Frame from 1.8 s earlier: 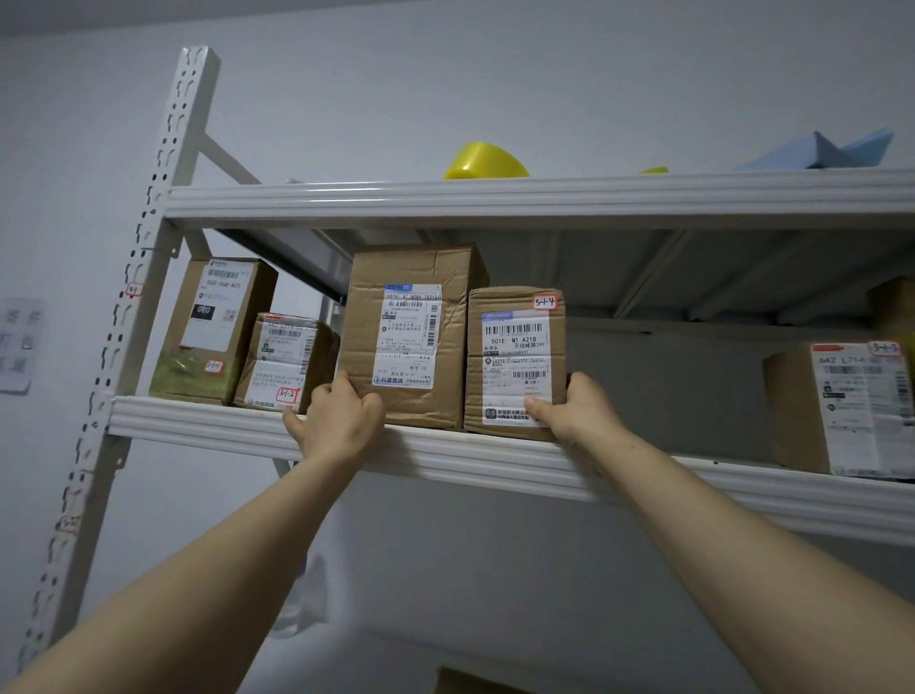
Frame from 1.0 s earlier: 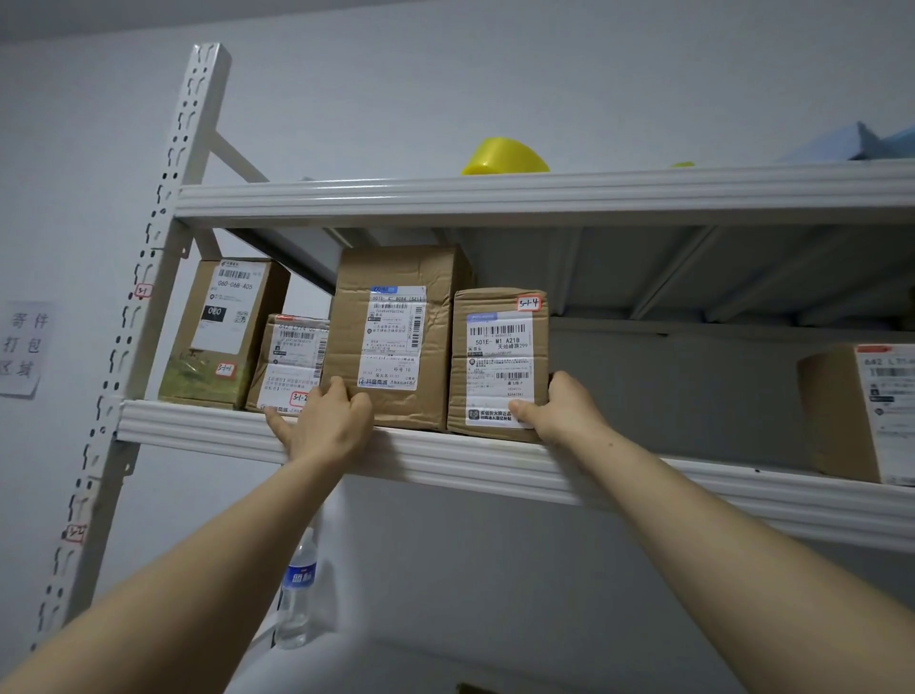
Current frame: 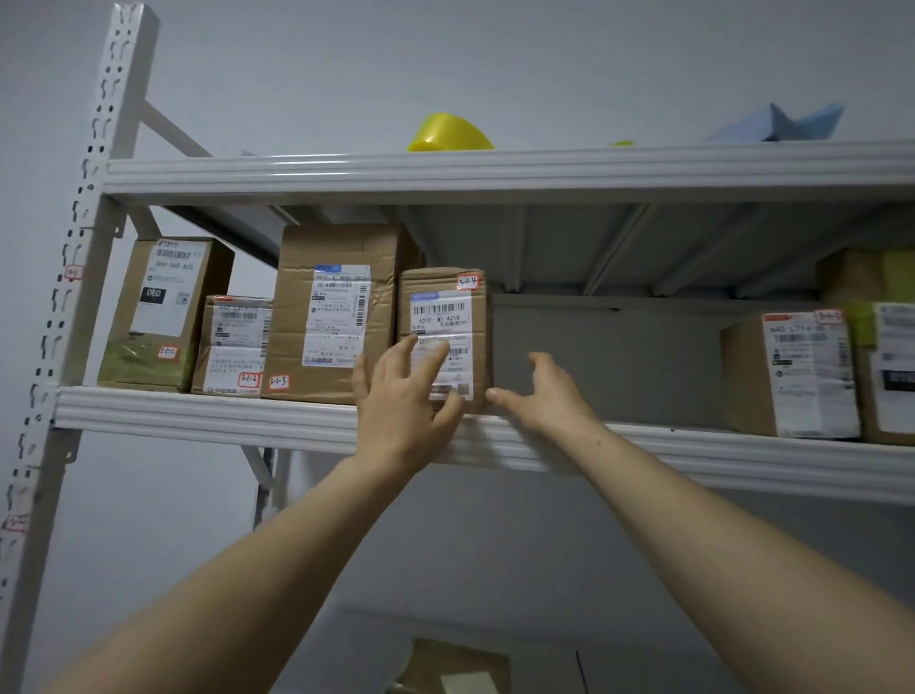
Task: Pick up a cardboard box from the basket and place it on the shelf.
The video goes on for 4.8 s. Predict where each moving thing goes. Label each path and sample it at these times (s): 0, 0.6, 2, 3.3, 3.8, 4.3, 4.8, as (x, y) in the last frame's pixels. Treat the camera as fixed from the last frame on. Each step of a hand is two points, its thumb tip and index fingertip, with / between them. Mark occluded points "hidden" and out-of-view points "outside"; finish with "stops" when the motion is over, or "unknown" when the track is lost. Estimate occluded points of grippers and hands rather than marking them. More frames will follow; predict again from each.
left hand: (460, 385)/(448, 337) (804, 556)/(770, 465) unknown
right hand: (483, 387)/(531, 353) (839, 566)/outside unknown

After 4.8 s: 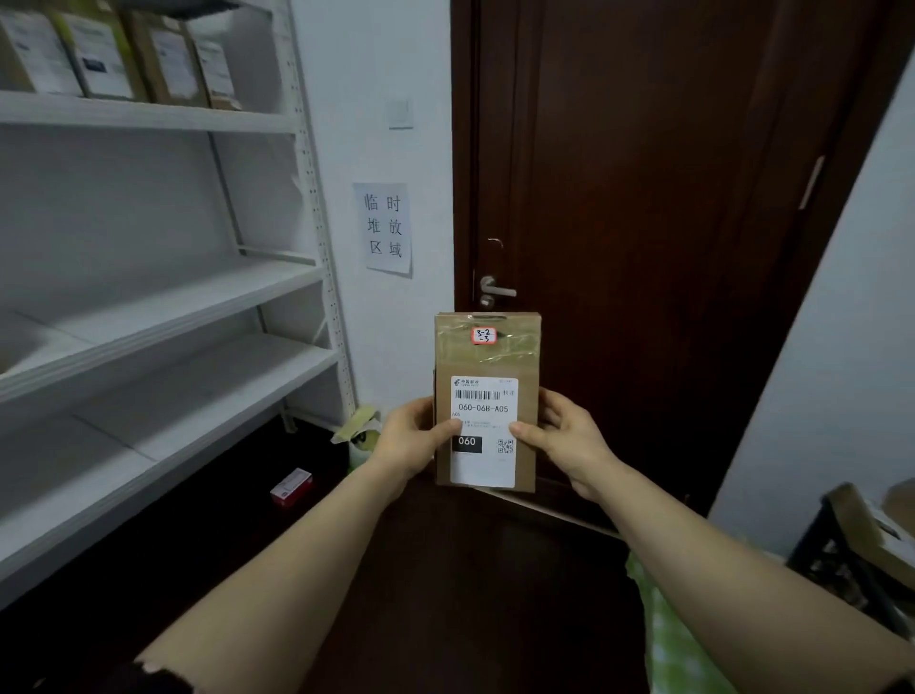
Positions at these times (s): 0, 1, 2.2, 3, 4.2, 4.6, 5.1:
tall taped cardboard box with 060 label: (486, 401) (369, 394) outside outside outside outside outside
left hand: (458, 424)/(451, 402) (344, 418)/(343, 399) outside outside outside outside outside
right hand: (510, 433)/(526, 392) (401, 416)/(412, 375) (39, 395)/(34, 357) outside outside outside outside

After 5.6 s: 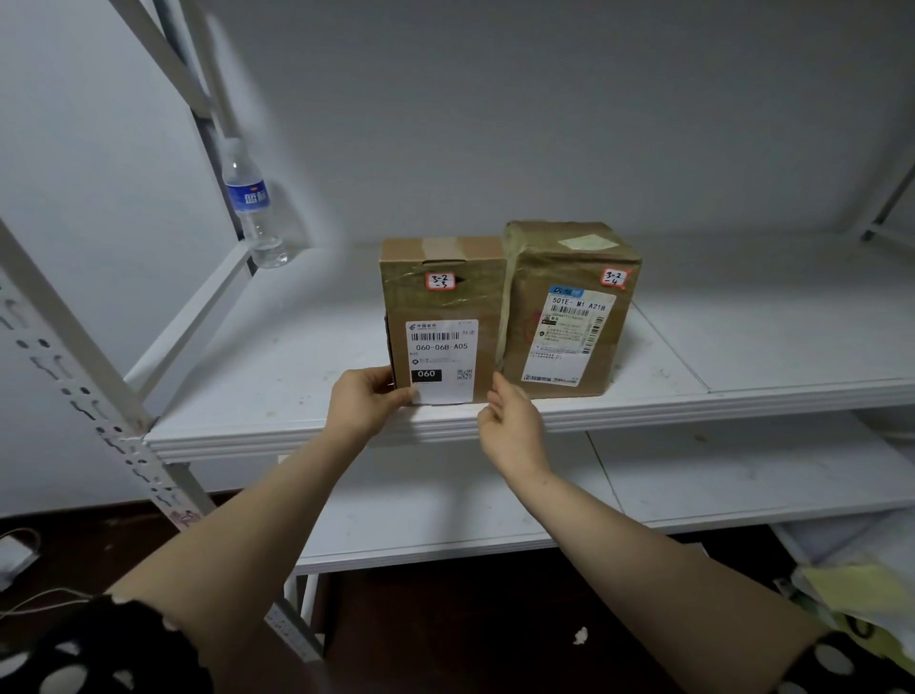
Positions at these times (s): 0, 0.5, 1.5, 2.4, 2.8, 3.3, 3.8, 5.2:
left hand: (417, 394)/(416, 375) (416, 389)/(417, 373) (430, 384)/(425, 382) (533, 559)/(521, 476) outside unknown
right hand: (489, 410)/(494, 373) (471, 413)/(479, 379) (464, 415)/(479, 372) (573, 541)/(619, 476) outside unknown

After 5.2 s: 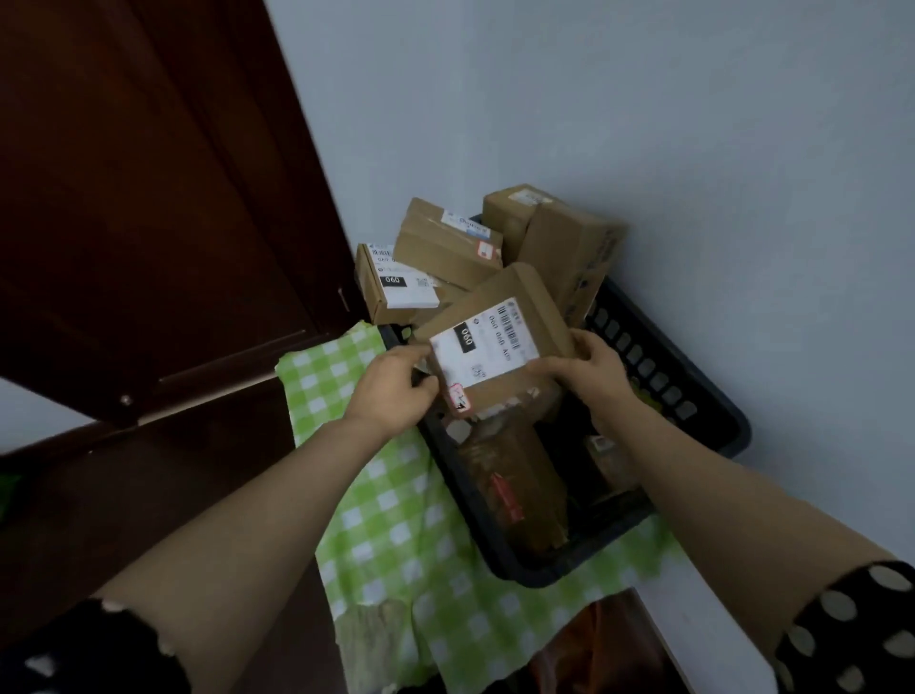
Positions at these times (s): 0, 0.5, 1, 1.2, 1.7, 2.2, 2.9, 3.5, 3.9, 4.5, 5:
flat cardboard box with 060 label: (493, 341) (402, 345) (105, 346) (17, 355) outside outside outside hidden hidden hidden hidden
left hand: (433, 374)/(434, 346) (340, 334)/(359, 342) outside/(46, 382) outside outside outside unknown
right hand: (519, 363)/(554, 334) (465, 256)/(464, 251) (208, 350)/(195, 327) (128, 356)/(113, 337) (19, 371)/(8, 337) outside outside unknown

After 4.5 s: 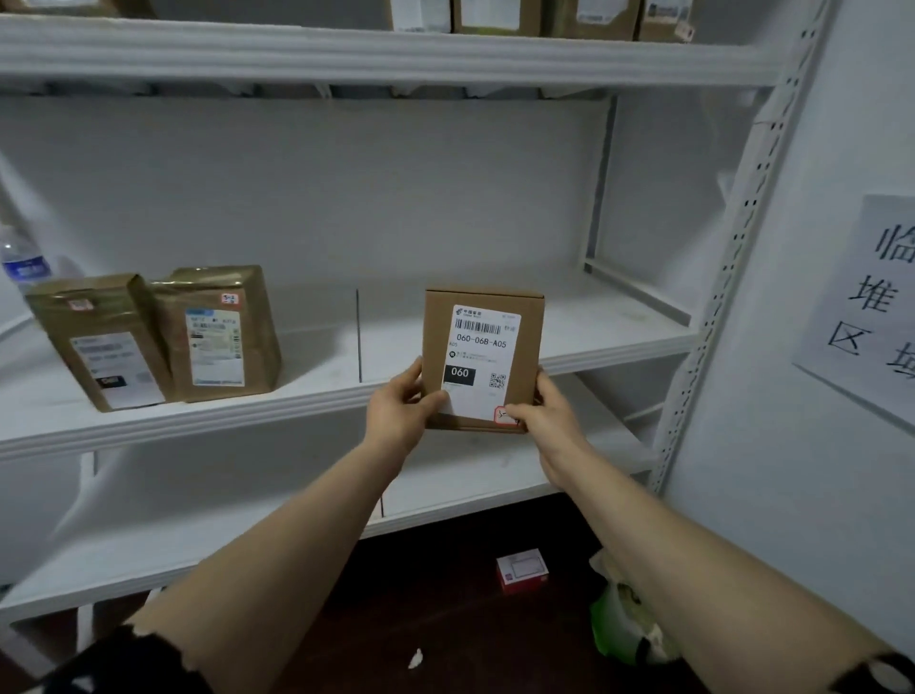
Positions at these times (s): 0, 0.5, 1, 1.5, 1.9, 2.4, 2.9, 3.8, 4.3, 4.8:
flat cardboard box with 060 label: (480, 359) (501, 301) (509, 303) (508, 305) (507, 302) (511, 310) stops
left hand: (443, 399)/(433, 355) (477, 341)/(476, 325) (494, 343)/(488, 329) (489, 343)/(479, 347) (489, 341)/(478, 344) (494, 351)/(464, 342) (556, 398)/(537, 376) unknown
right hand: (502, 418)/(510, 366) (529, 353)/(522, 314) (539, 357)/(528, 318) (529, 342)/(526, 330) (530, 337)/(528, 328) (534, 345)/(545, 325) (582, 391)/(603, 364) unknown

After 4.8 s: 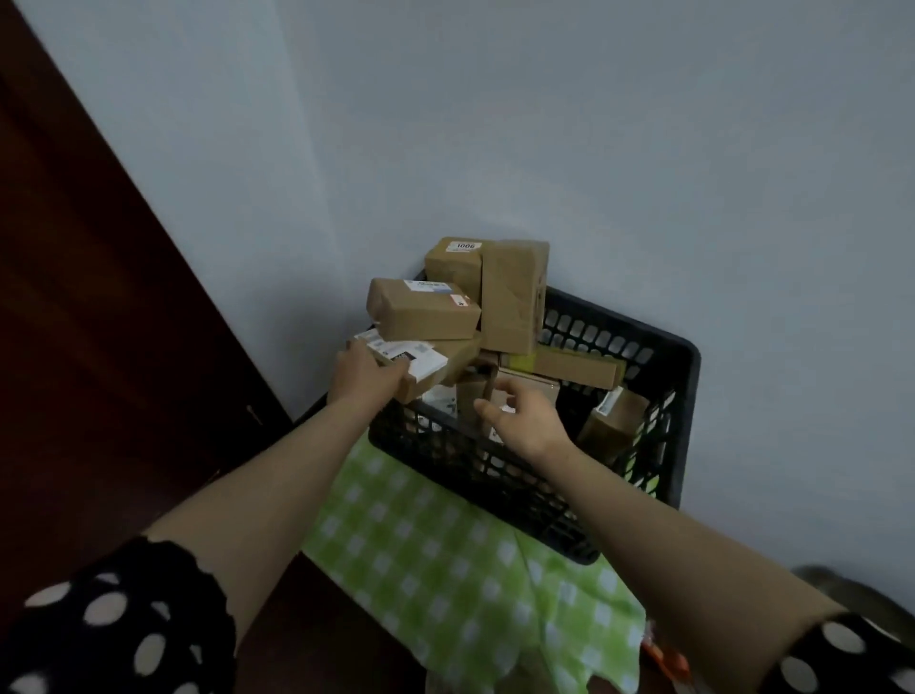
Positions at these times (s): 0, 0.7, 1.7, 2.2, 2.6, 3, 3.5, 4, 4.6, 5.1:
small taped cardboard box with sticker 10: (423, 309) (429, 302) (392, 422) (185, 619) outside hidden hidden hidden hidden hidden
left hand: (410, 357)/(376, 343) (413, 326)/(381, 257) (409, 485)/(342, 446) outside outside unknown
right hand: (477, 399)/(491, 384) (492, 352)/(501, 343) (481, 455)/(443, 417) (301, 678)/(251, 522) outside/(154, 592) unknown

